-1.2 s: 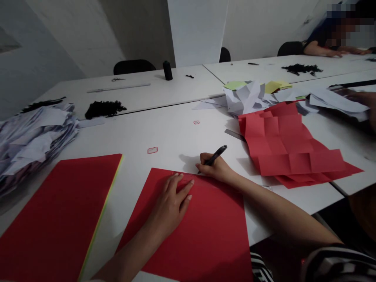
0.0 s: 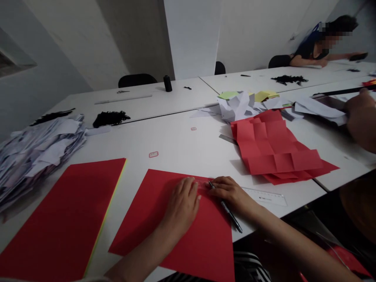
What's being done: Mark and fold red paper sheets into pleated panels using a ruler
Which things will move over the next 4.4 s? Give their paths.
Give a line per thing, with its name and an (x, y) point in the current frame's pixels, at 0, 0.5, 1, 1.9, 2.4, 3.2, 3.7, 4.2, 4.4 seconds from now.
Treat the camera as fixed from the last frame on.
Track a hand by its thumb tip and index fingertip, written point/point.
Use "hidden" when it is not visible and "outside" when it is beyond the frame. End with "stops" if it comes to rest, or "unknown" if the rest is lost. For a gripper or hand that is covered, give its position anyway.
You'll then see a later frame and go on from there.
black pen: (228, 211) (224, 204) (224, 203) (224, 202) (225, 200) (224, 198) (224, 198) (224, 198) (231, 196)
clear plastic ruler: (240, 193) (240, 189) (241, 188) (240, 187) (239, 185) stops
left hand: (195, 194)/(198, 184) (201, 200)/(201, 184) stops
right hand: (216, 194)/(206, 194) (219, 191)/(210, 189) (219, 190)/(210, 188) (219, 189)/(211, 187) (223, 186)/(216, 183) (222, 185)/(216, 183) (221, 185)/(216, 184) (221, 185)/(215, 183) (223, 181)/(217, 175)

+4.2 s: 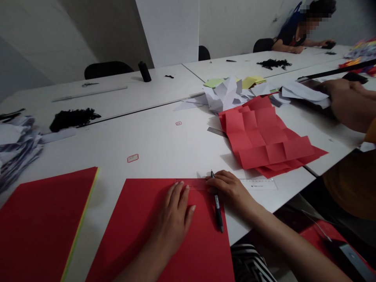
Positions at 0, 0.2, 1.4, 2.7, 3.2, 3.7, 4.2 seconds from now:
black pen: (217, 203) (225, 200) (240, 199) (216, 158) stops
right hand: (213, 187)/(206, 187) (214, 184)/(208, 178) (226, 188)/(217, 182) (199, 168)/(206, 170) stops

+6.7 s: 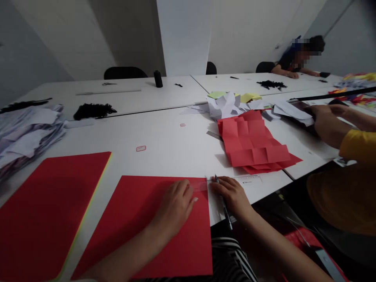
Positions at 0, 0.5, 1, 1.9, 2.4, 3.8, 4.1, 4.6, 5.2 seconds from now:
black pen: (224, 204) (229, 202) (229, 199) (229, 199) (229, 200) (229, 200) (234, 198) (196, 157) (195, 161)
left hand: (193, 197)/(194, 193) (199, 201)/(199, 187) (199, 201)/(199, 185) (199, 201)/(199, 185) (199, 202)/(200, 185) (199, 202)/(200, 185) (199, 202)/(199, 185) stops
right hand: (218, 189)/(210, 184) (221, 188)/(217, 182) (221, 187)/(217, 180) (222, 186)/(218, 180) (222, 187)/(217, 180) (222, 187)/(217, 180) (224, 184)/(219, 178) (180, 168)/(188, 169) (183, 171)/(190, 172)

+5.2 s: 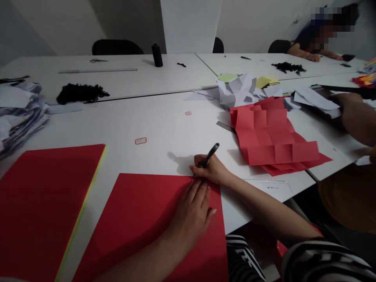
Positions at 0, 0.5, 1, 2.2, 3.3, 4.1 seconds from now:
black pen: (207, 157) (207, 158) (246, 212) (227, 204) stops
clear plastic ruler: (241, 185) (241, 185) (242, 190) (212, 185) (214, 182) (215, 184)
left hand: (212, 207)/(210, 189) (212, 208)/(210, 188) (212, 206)/(210, 189) (188, 209)/(188, 187) unknown
right hand: (192, 169)/(200, 171) (190, 167)/(200, 170) (231, 197)/(218, 195) (215, 189)/(208, 185) (218, 187)/(210, 181) (219, 188)/(209, 180)

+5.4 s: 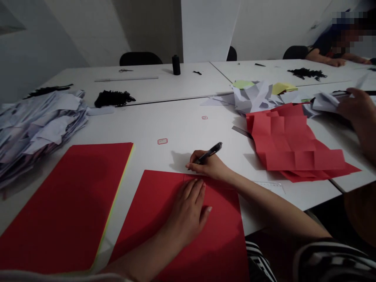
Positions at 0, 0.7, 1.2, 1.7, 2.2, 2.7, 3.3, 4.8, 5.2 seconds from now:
black pen: (206, 156) (200, 157) (208, 151) (245, 206) (219, 202) (213, 195) stops
clear plastic ruler: (233, 184) (232, 185) (233, 184) (232, 186) (211, 185) (208, 183) stops
left hand: (208, 206)/(207, 185) (208, 206)/(206, 186) (207, 207)/(206, 186) (207, 207)/(207, 186) (180, 193)/(183, 183) (177, 192)/(180, 181) (185, 189)/(181, 180) stops
right hand: (188, 166)/(191, 166) (186, 169)/(193, 170) (189, 160)/(195, 163) (232, 194)/(218, 189) (205, 191)/(194, 190) (199, 187)/(190, 185) stops

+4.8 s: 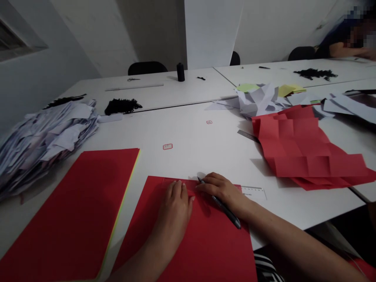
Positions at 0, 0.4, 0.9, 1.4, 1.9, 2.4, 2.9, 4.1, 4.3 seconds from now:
black pen: (220, 203) (219, 203) (220, 203) (220, 203) (222, 199) (181, 162) (175, 162) (236, 219) (232, 218)
clear plastic ruler: (214, 189) (214, 189) (214, 189) (214, 189) (214, 190) (208, 193) (205, 193) (215, 195) (217, 197)
left hand: (192, 195)/(185, 185) (190, 195)/(185, 186) (190, 196)/(184, 185) (190, 195)/(185, 185) (190, 197)/(186, 187) (190, 200)/(186, 191) (190, 200)/(186, 193) (191, 200)/(189, 188) (195, 220)/(187, 197)
right hand: (205, 193)/(196, 192) (205, 194)/(196, 192) (205, 194)/(197, 194) (205, 194)/(195, 192) (206, 192)/(196, 188) (164, 175)/(168, 173) (163, 176)/(170, 175) (227, 203)/(210, 199) (225, 202)/(209, 196)

